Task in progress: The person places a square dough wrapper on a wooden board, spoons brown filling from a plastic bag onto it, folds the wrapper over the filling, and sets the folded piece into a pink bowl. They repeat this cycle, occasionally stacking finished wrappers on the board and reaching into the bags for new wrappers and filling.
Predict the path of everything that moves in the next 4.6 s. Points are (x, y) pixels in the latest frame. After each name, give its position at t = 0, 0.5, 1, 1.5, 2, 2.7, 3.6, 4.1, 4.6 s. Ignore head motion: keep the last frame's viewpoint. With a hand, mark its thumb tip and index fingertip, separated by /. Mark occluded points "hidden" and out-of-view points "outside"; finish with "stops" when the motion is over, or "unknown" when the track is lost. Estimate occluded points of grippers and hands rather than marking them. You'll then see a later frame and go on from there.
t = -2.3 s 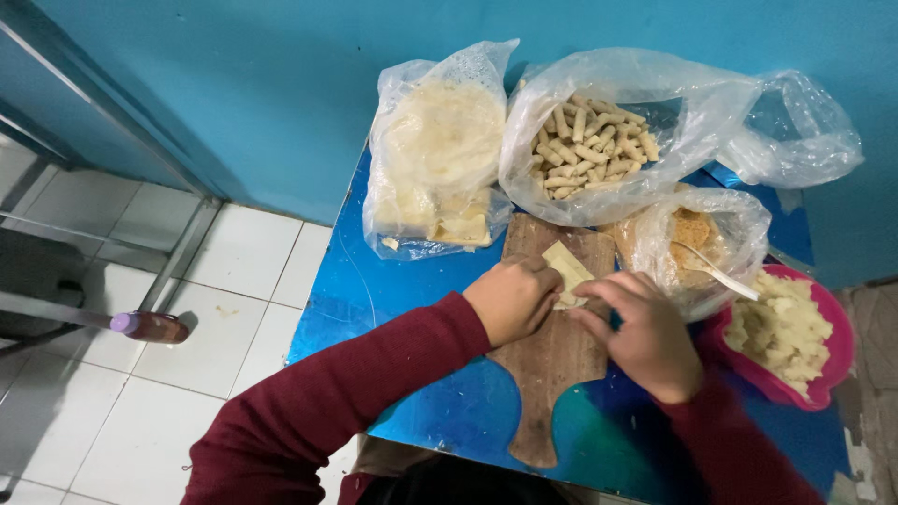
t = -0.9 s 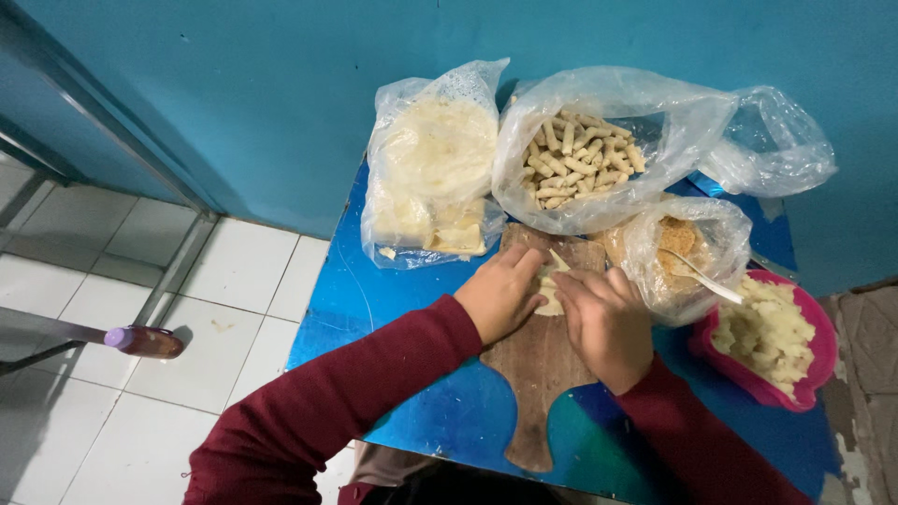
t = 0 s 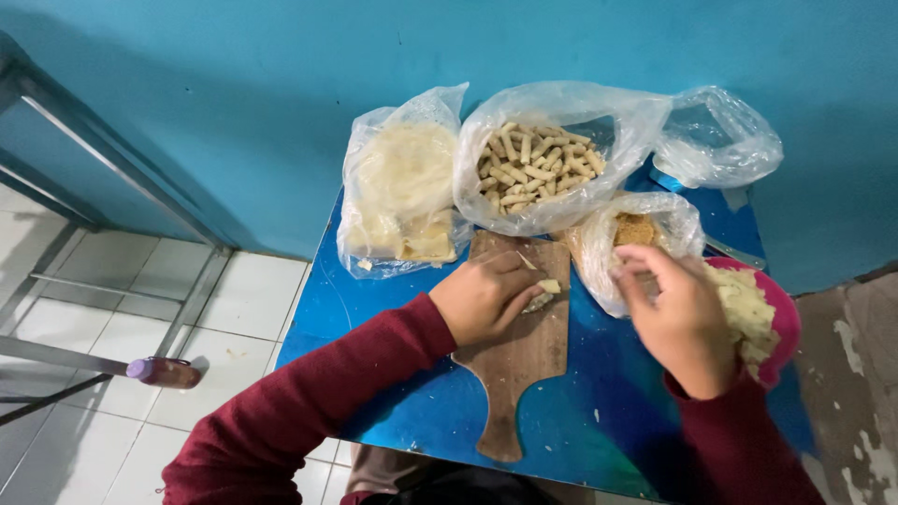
white plastic spoon: (654, 264) (664, 265) (657, 248) (666, 242) (665, 244) (640, 243) (533, 276) (574, 268) (613, 259)
left hand: (533, 296)/(541, 286) (541, 178)/(540, 177) (516, 259)/(511, 248) (495, 298)/(488, 290) (494, 291)/(490, 282) (490, 290)/(490, 270) (489, 287)/(492, 264) (490, 286)/(494, 264) (498, 286)/(505, 264)
right hand: (615, 275)/(619, 252) (658, 277)/(671, 257) (682, 239)/(667, 238) (693, 232)/(684, 232) (698, 233)/(688, 233) (692, 232)/(674, 238) (565, 310)/(543, 287) (611, 284)/(604, 268) (534, 289)/(542, 273)

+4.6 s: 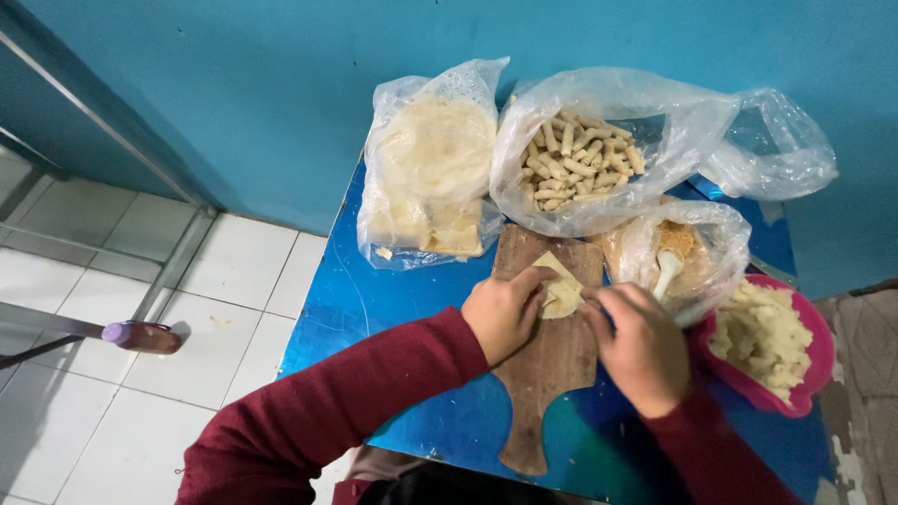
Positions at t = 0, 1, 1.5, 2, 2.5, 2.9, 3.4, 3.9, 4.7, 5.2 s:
pale dough wrapper: (557, 283) (553, 280) (555, 277) (553, 276) (551, 273) (550, 269) (549, 263) (555, 276) hidden hidden
pale dough wrapper: hidden hidden hidden hidden (555, 295) (555, 295) (555, 295) (555, 295) (563, 289) (585, 320)
left hand: (543, 295)/(552, 272) (539, 304)/(546, 291) (547, 290)/(537, 280) (540, 300)/(540, 287) (539, 279)/(544, 278) (543, 277)/(542, 272) (540, 269)/(541, 264) (535, 290)/(527, 272) (541, 285)/(532, 276) (577, 329)/(593, 305)
right hand: (584, 303)/(593, 286) (565, 316)/(560, 294) (565, 294)/(569, 291) (568, 295)/(558, 285) (563, 285)/(564, 278) (568, 282)/(563, 274) (570, 278)/(557, 265) (573, 266)/(569, 259) (630, 238)/(641, 227) (746, 320)/(739, 301)

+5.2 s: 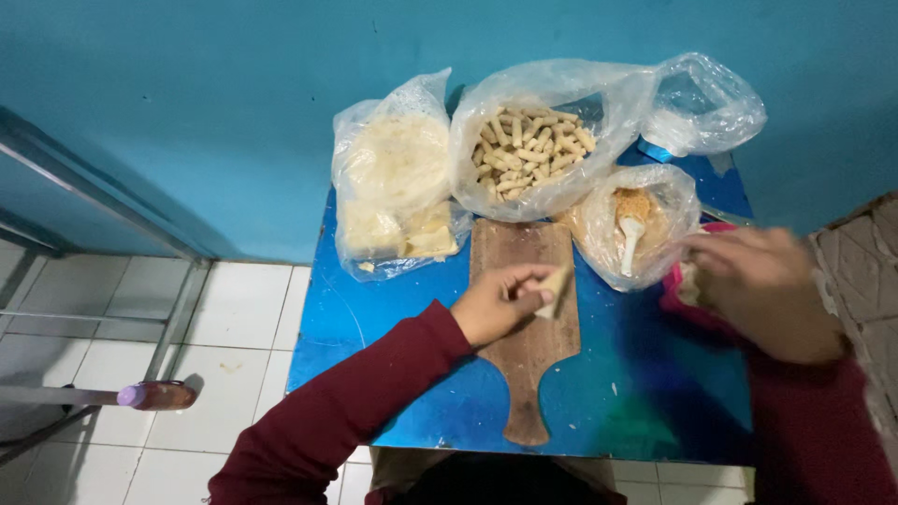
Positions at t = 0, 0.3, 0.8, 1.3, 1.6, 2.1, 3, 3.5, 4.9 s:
white plastic spoon: (630, 241) (630, 241) (630, 241) (630, 241) (630, 241) (630, 237) (661, 218) (647, 256) (630, 240)
pale dough wrapper: (551, 290) (549, 311) (539, 314) (534, 312) (531, 310) (535, 309) (535, 313) (532, 310) (531, 302)
left hand: (548, 300)/(561, 277) (530, 316)/(534, 286) (521, 318)/(512, 290) (519, 316)/(507, 304) (518, 315)/(506, 305) (518, 317)/(506, 306) (517, 316)/(507, 308) (515, 315)/(508, 292) (521, 305)/(520, 297)
right hand: (696, 264)/(688, 248) (713, 333)/(722, 299) (695, 324)/(705, 307) (571, 322)/(532, 290) (577, 318)/(535, 289) (618, 288)/(609, 265) (686, 202)/(675, 204) (692, 245)/(670, 244) (548, 312)/(559, 302)

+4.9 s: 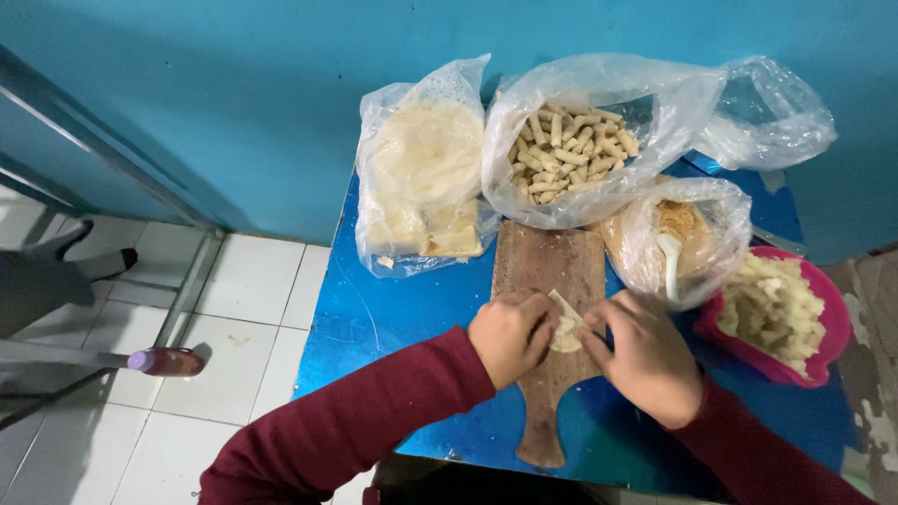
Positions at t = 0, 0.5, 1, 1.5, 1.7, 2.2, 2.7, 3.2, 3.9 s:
pale dough wrapper: (564, 324) (563, 319) (561, 313) (562, 306) (561, 309) (562, 306) (557, 295) (554, 290) (578, 315)
left hand: (552, 324)/(550, 315) (556, 326)/(558, 314) (556, 332)/(556, 320) (552, 318)/(550, 297) (547, 313)/(551, 307) (545, 311)/(545, 305) (540, 311)/(550, 299) (540, 302)/(548, 285) (566, 324)/(575, 307)
right hand: (578, 333)/(592, 323) (592, 321)/(588, 307) (576, 350)/(572, 321) (573, 323)/(576, 320) (571, 318)/(573, 311) (570, 313)/(575, 308) (568, 309)/(568, 302) (580, 318)/(559, 289) (613, 287)/(618, 263)

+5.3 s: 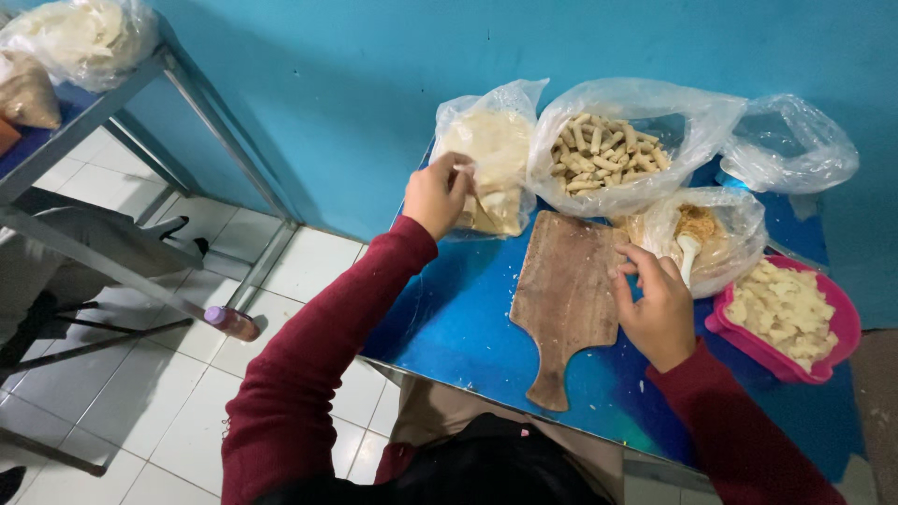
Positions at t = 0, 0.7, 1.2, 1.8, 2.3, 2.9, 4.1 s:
wooden cutting board: (567, 296) (567, 296) (568, 299) (568, 309) (565, 316) stops
small stack of dough wrappers: hidden (491, 201) (549, 229) (561, 259) (558, 252) (554, 258) (521, 227)
left hand: (473, 164)/(476, 159) (523, 232)/(508, 219) (561, 220)/(568, 218) (549, 269)/(573, 255) (551, 257)/(546, 251) (544, 256)/(543, 253) (529, 227)/(515, 214)
right hand: (613, 273)/(621, 246) (608, 276)/(614, 249) (527, 372)/(512, 326) (523, 412)/(527, 383) (549, 280)/(568, 232) (575, 265)/(568, 260) (575, 250)/(570, 238)

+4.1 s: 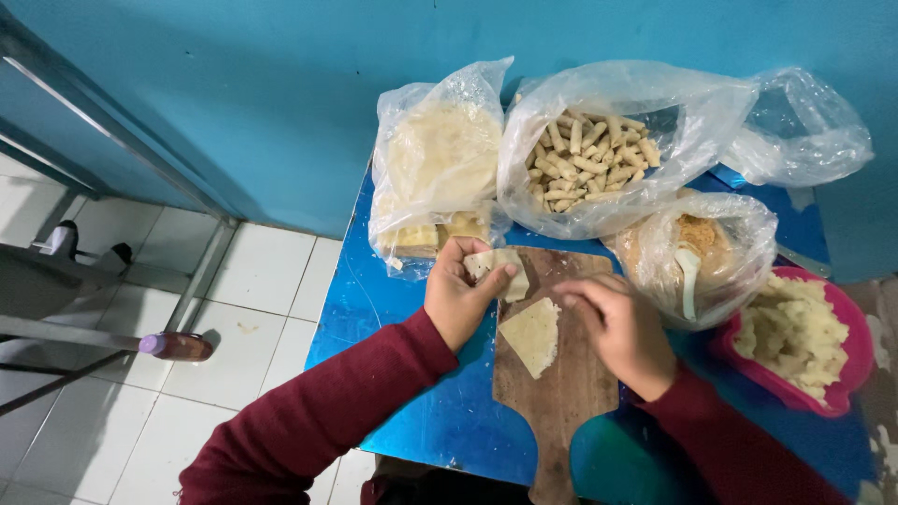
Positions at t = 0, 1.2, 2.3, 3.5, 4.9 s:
small stack of dough wrappers: (498, 271) (525, 289) (461, 241) (556, 294) (485, 330)
pale dough wrapper: (533, 337) (556, 303) (554, 317) stops
left hand: (509, 270)/(489, 253) (511, 281)/(513, 245) (461, 254)/(462, 241) (533, 305)/(541, 277) (499, 275)/(506, 290)
right hand: (568, 300)/(560, 285) (573, 298)/(580, 282) (561, 303)/(575, 264) (583, 306)/(593, 264) (560, 336)/(562, 330)

